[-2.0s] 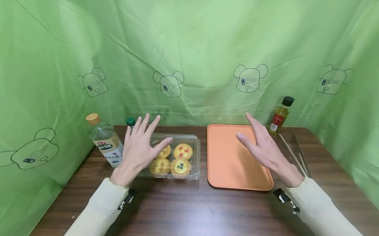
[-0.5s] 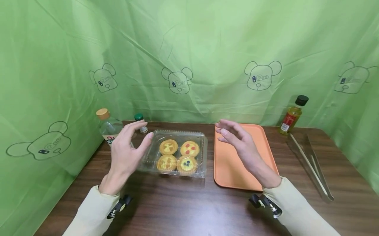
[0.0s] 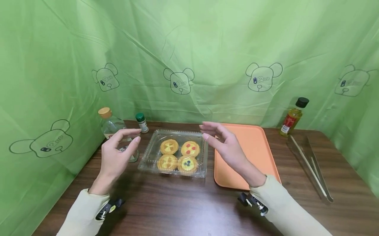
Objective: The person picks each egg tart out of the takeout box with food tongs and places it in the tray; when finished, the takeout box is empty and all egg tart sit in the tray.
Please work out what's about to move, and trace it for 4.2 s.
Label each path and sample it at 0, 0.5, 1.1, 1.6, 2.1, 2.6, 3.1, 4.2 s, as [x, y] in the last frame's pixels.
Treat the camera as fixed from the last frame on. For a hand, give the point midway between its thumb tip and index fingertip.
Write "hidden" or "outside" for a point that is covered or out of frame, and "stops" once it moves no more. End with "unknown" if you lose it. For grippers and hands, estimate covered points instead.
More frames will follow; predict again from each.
left hand: [136, 135] [133, 143] [130, 149] [130, 155] [133, 164] [137, 167] [140, 170] [151, 175]
right hand: [202, 130] [180, 139] [168, 145] [156, 153] [151, 164] [152, 165] [155, 166] [156, 173]

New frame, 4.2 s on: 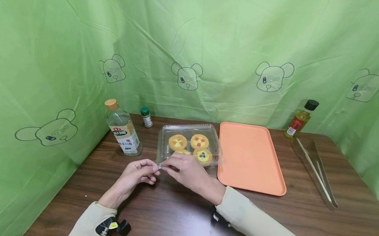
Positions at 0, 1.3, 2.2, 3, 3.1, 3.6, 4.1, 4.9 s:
left hand: [155, 170] [161, 169] [160, 169] [161, 170] [161, 170] [160, 169] [158, 168] [157, 152]
right hand: [161, 168] [167, 165] [175, 148] [181, 153] [182, 153] [193, 154] [204, 155] [209, 154]

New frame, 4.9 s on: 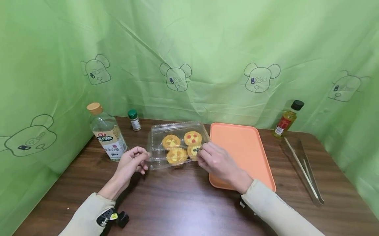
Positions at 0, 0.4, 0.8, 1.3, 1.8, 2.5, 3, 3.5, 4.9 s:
clear plastic takeout box: [178, 145] [178, 144] [181, 142] stops
left hand: [146, 157] [147, 153] [152, 154] [151, 154] [150, 154] [146, 154] [148, 158] [148, 146] [152, 138]
right hand: [201, 157] [198, 156] [199, 156] [205, 156] [209, 157] [220, 141] [219, 120] [215, 101] [213, 96]

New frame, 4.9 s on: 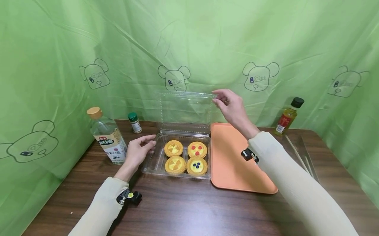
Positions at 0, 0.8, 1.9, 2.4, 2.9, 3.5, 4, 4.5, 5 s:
clear plastic takeout box: [182, 141] [183, 148] [182, 155] [182, 157] stops
metal food tongs: [301, 159] [301, 159] [301, 159] [301, 159] [301, 159] [301, 159] [301, 159] [301, 159] [308, 167]
egg tart with yellow fruit pieces: [174, 149] [174, 156] [174, 160] stops
left hand: [152, 140] [153, 146] [152, 149] stops
right hand: [212, 96] [215, 99] [211, 119] [210, 123] [213, 123] [270, 115] [304, 140] [309, 150] [309, 159]

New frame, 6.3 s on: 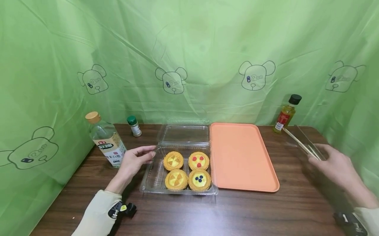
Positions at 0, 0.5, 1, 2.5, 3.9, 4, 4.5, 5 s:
metal food tongs: [306, 144] [289, 137] [253, 140] [200, 159] [194, 158] [192, 158] [186, 158] [194, 157]
right hand: [314, 151] [299, 143] [260, 144] [211, 161] [201, 161] [200, 160] [193, 160] [200, 158]

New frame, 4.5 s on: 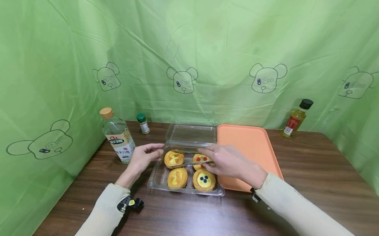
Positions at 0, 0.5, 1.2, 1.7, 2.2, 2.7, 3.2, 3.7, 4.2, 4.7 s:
metal food tongs: [194, 157] [202, 157] [192, 160] [193, 160] [195, 157] [205, 148] [228, 135] [246, 134] [254, 134] [249, 132]
egg tart with yellow fruit pieces: [174, 159] [177, 159] [175, 159] [175, 159] [175, 156] [184, 145] [207, 130] [226, 128] [236, 128] [232, 127]
right hand: [201, 159] [208, 158] [196, 161] [197, 161] [200, 160] [212, 151] [236, 139] [256, 137] [263, 138] [256, 133]

